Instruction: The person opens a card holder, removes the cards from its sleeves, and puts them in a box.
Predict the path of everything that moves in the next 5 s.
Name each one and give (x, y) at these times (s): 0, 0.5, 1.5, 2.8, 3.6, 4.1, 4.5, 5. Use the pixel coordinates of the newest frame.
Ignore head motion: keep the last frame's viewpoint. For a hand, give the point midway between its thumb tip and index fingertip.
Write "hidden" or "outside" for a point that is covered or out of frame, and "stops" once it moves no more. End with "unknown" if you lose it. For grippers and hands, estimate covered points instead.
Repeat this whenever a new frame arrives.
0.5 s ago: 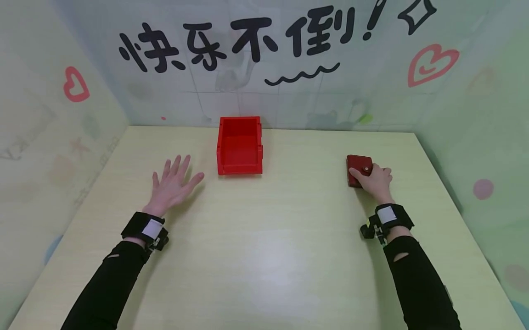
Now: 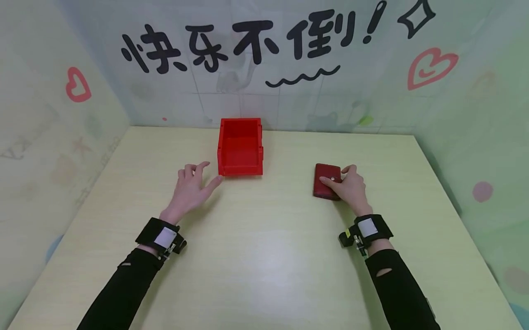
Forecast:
dark red card holder: (327, 182) (304, 193) (282, 206) (282, 205) (285, 206) (287, 209) (285, 214) (279, 209)
left hand: (214, 171) (246, 189) (270, 210) (270, 195) (289, 194) (285, 192) (277, 191) (261, 190)
right hand: (328, 177) (303, 191) (283, 204) (307, 190) (297, 196) (292, 202) (292, 209) (289, 200)

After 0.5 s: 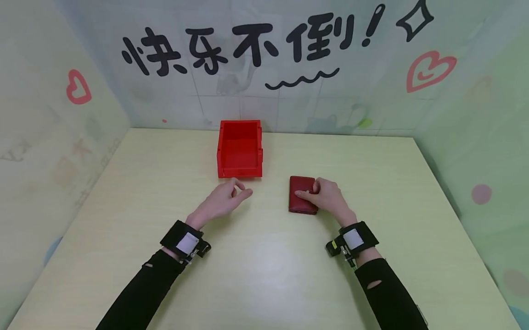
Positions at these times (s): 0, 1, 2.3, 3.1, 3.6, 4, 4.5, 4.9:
dark red card holder: (303, 195) (281, 208) (281, 207) (285, 208) (287, 211) (284, 216) (279, 211) (273, 212)
left hand: (245, 192) (269, 212) (269, 197) (289, 196) (284, 194) (277, 193) (260, 193) (252, 194)
right hand: (302, 193) (283, 206) (307, 192) (297, 198) (292, 204) (292, 211) (289, 202) (287, 203)

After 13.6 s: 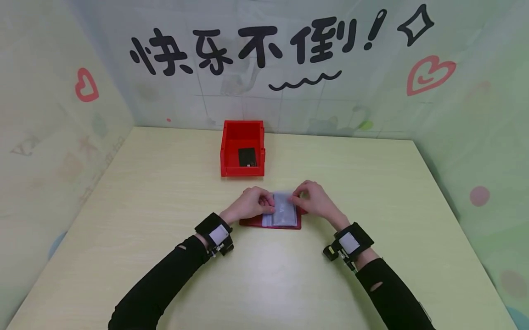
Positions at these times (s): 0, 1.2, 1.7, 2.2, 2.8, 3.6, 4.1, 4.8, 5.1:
left hand: (271, 208) (273, 203) (271, 200) (264, 200) (256, 197) (269, 198) stops
right hand: (287, 198) (280, 200) (277, 203) (281, 200) stops

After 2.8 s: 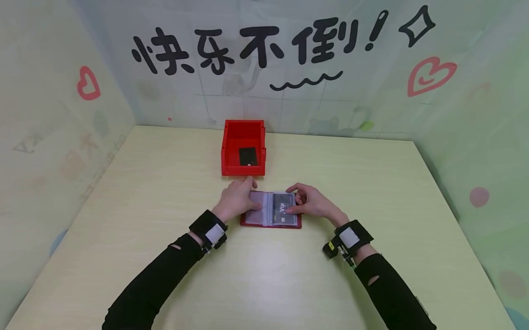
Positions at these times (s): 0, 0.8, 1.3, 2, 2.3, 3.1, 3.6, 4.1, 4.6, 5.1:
black VIP card: (284, 209) (284, 209) (285, 210) (284, 210) (284, 210) (283, 209) (279, 208) (278, 207) (273, 207) (271, 213)
left hand: (257, 196) (270, 198) (274, 199) (273, 200) (273, 200) (270, 198) (268, 198) (269, 203) stops

